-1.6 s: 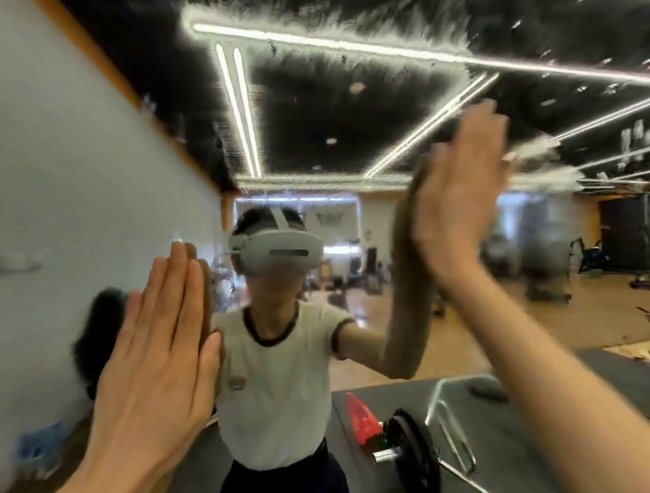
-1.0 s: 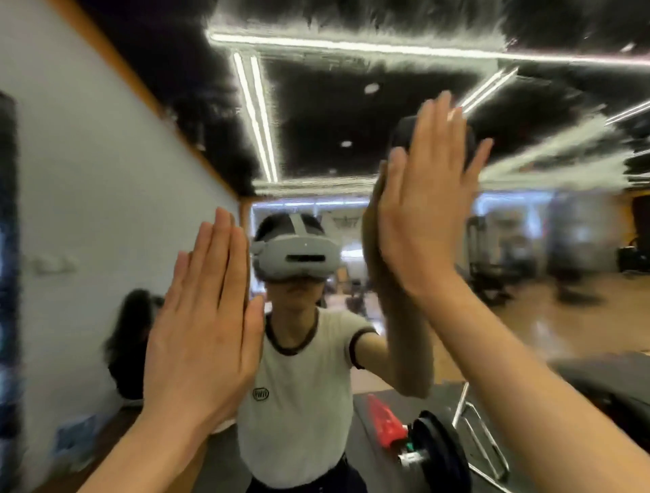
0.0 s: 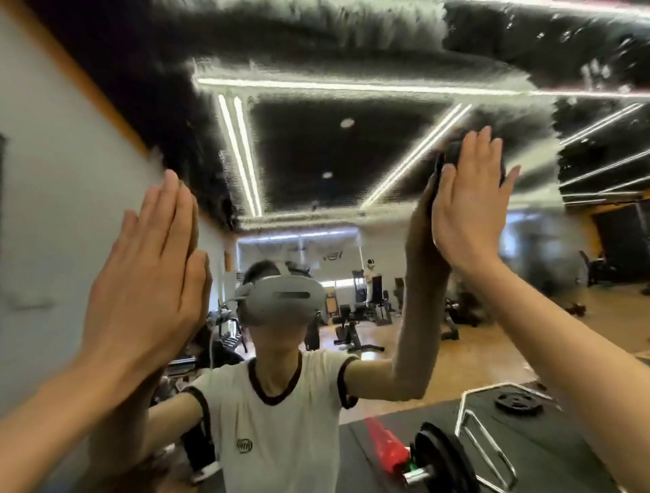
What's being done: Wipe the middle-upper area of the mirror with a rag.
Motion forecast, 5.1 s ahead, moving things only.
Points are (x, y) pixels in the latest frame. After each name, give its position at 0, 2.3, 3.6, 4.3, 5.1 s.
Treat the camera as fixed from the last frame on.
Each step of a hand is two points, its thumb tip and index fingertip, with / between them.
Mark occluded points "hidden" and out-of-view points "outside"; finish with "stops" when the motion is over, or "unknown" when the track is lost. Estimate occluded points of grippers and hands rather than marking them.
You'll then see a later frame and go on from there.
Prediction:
dark gray rag: (469, 168) (478, 221) (206, 187) (177, 158) (299, 160)
left hand: (200, 250)/(186, 194) (194, 247)/(178, 185) (76, 279)/(63, 207) outside outside
right hand: (458, 165)/(482, 133) (462, 220)/(486, 186) (169, 185)/(197, 130) (155, 170)/(159, 124) (272, 173)/(306, 131)

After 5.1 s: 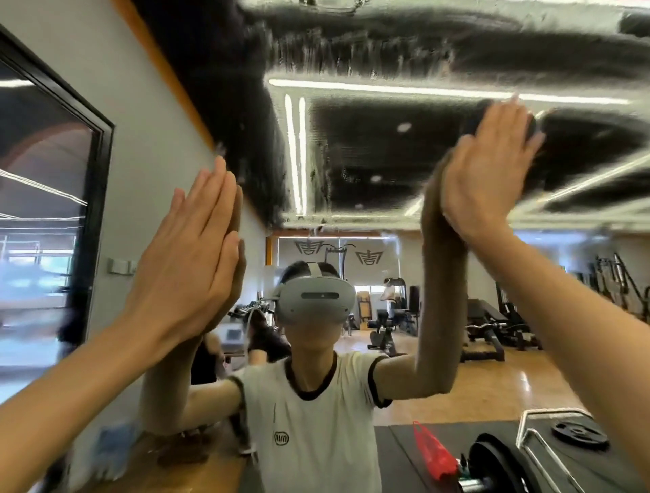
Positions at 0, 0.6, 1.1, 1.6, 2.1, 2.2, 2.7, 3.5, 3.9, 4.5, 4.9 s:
dark gray rag: (498, 127) (481, 182) (508, 227) (470, 251) (384, 255) (385, 252) (351, 181) (252, 247) (244, 173) (305, 225) (337, 196)
left hand: (240, 228)/(232, 167) (232, 235)/(223, 174) (233, 234)/(224, 173) (183, 263)/(179, 200) (155, 279)/(148, 216) (156, 277)/(148, 216) (157, 276)/(149, 217) (157, 278)/(146, 216) (160, 294)/(144, 231) (202, 342)/(189, 278) (213, 343)/(199, 275)
right hand: (472, 137)/(504, 102) (452, 198)/(477, 156) (492, 246)/(520, 204) (450, 269)/(475, 218) (365, 284)/(376, 225) (362, 272)/(381, 217) (324, 202)/(342, 149) (249, 289)/(228, 238) (232, 204)/(222, 152) (299, 266)/(293, 211) (327, 225)/(322, 171)

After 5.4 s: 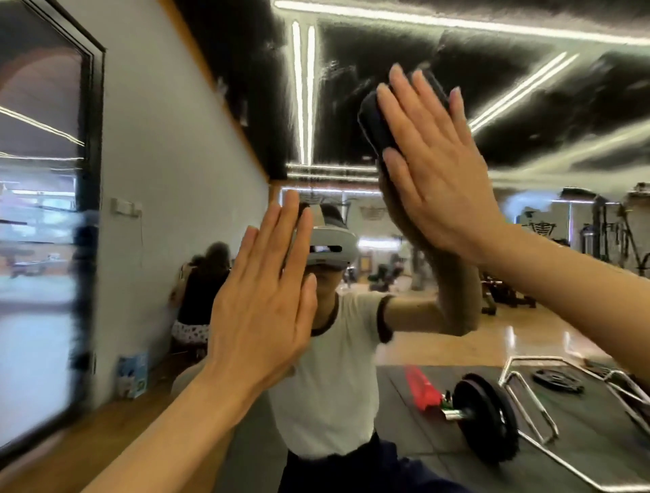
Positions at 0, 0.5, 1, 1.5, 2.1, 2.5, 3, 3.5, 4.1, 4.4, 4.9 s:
dark gray rag: (404, 114) (409, 110) (444, 145) (333, 109) (281, 70) (565, 99) (639, 165) (613, 215) (634, 245) (483, 247) (585, 229)
left hand: (310, 267)/(300, 201) (310, 267)/(302, 201) (365, 248)/(358, 186) (362, 249)/(345, 195) (359, 254)/(334, 207) (364, 253)/(343, 189) (365, 253)/(343, 190) (357, 255)/(341, 189) (367, 253)/(359, 186) (478, 246)/(472, 181) (519, 242)/(508, 182)
right hand: (389, 144)/(387, 87) (391, 139)/(401, 80) (426, 182)/(439, 129) (324, 142)/(308, 92) (268, 103)/(256, 35) (543, 103)/(588, 58) (620, 166)/outside (588, 224)/(618, 171) (613, 258)/(632, 203) (462, 293)/(452, 239) (566, 255)/(574, 205)

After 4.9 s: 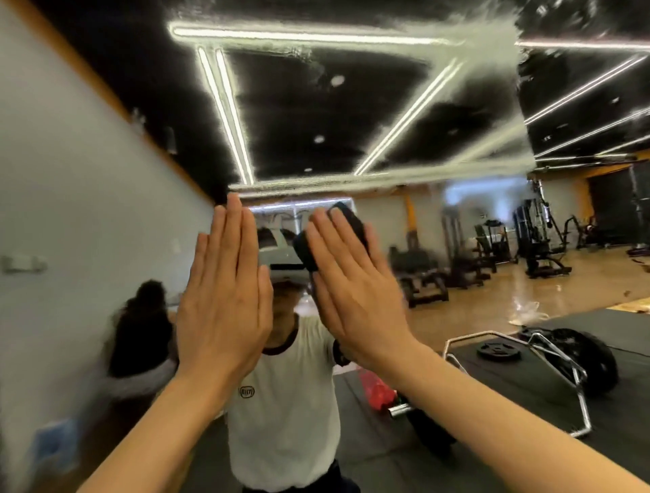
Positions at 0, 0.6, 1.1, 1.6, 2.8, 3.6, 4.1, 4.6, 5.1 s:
dark gray rag: (330, 238) (336, 215) (365, 169) (375, 178) (454, 238) (549, 283) (466, 230) (428, 187) (407, 163)
left hand: (263, 261)/(242, 205) (264, 259)/(243, 202) (354, 238)/(338, 184) (364, 237)/(336, 186) (360, 242)/(337, 186) (281, 318)/(260, 259) stops
right hand: (320, 265)/(316, 217) (336, 240)/(320, 196) (359, 191)/(346, 153) (368, 211)/(357, 166) (445, 264)/(449, 215) (532, 290)/(561, 259) (458, 238)/(455, 194) (421, 195)/(414, 158) (397, 170)/(395, 131)

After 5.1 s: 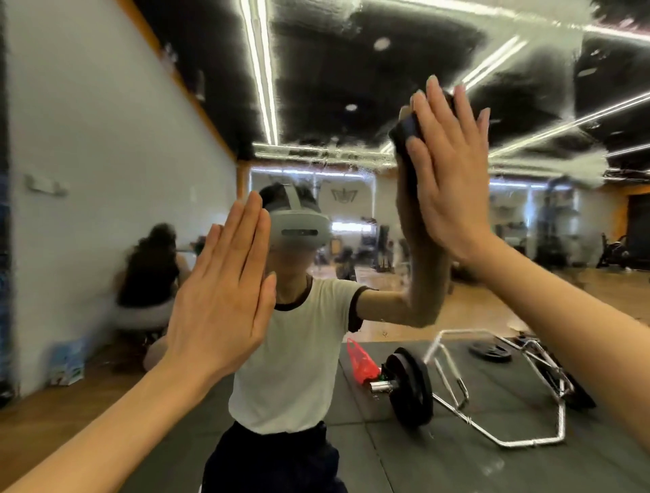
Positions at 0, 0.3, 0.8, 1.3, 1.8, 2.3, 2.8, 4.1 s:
dark gray rag: (429, 128) (396, 317) (348, 306) (310, 271) (283, 224) (243, 211) (203, 198) (250, 192)
left hand: (271, 266)/(257, 203) (269, 265)/(255, 204) (236, 269)/(228, 204) (159, 249)/(141, 180) (160, 246)/(144, 182) (119, 255)/(99, 181) (80, 269)/(52, 197) (13, 285)/outside
right hand: (416, 134)/(422, 90) (383, 337)/(364, 296) (334, 325)/(317, 285) (299, 289)/(285, 243) (269, 243)/(262, 190) (229, 235)/(225, 179) (191, 219)/(189, 160) (222, 192)/(255, 142)

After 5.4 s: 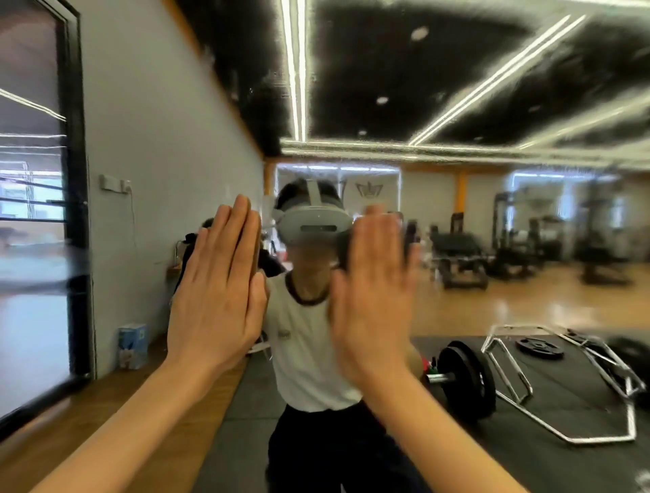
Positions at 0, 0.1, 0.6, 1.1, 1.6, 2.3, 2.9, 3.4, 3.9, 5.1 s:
dark gray rag: (374, 251) (312, 270) (308, 312) (348, 324) (475, 319) (539, 290) outside outside outside outside
left hand: (259, 264)/(247, 204) (260, 264)/(247, 204) (267, 268)/(255, 207) (266, 267)/(253, 208) (439, 309)/(449, 253) (442, 299)/(441, 245) (569, 292)/(592, 236) (574, 295)/(583, 242) (573, 293)/(579, 239) (593, 323)/(605, 266)
right hand: (343, 266)/(376, 213) (297, 295)/(297, 242) (288, 337)/(294, 284) (326, 345)/(339, 294) (451, 338)/(473, 291) (533, 307)/(537, 265) outside outside outside outside

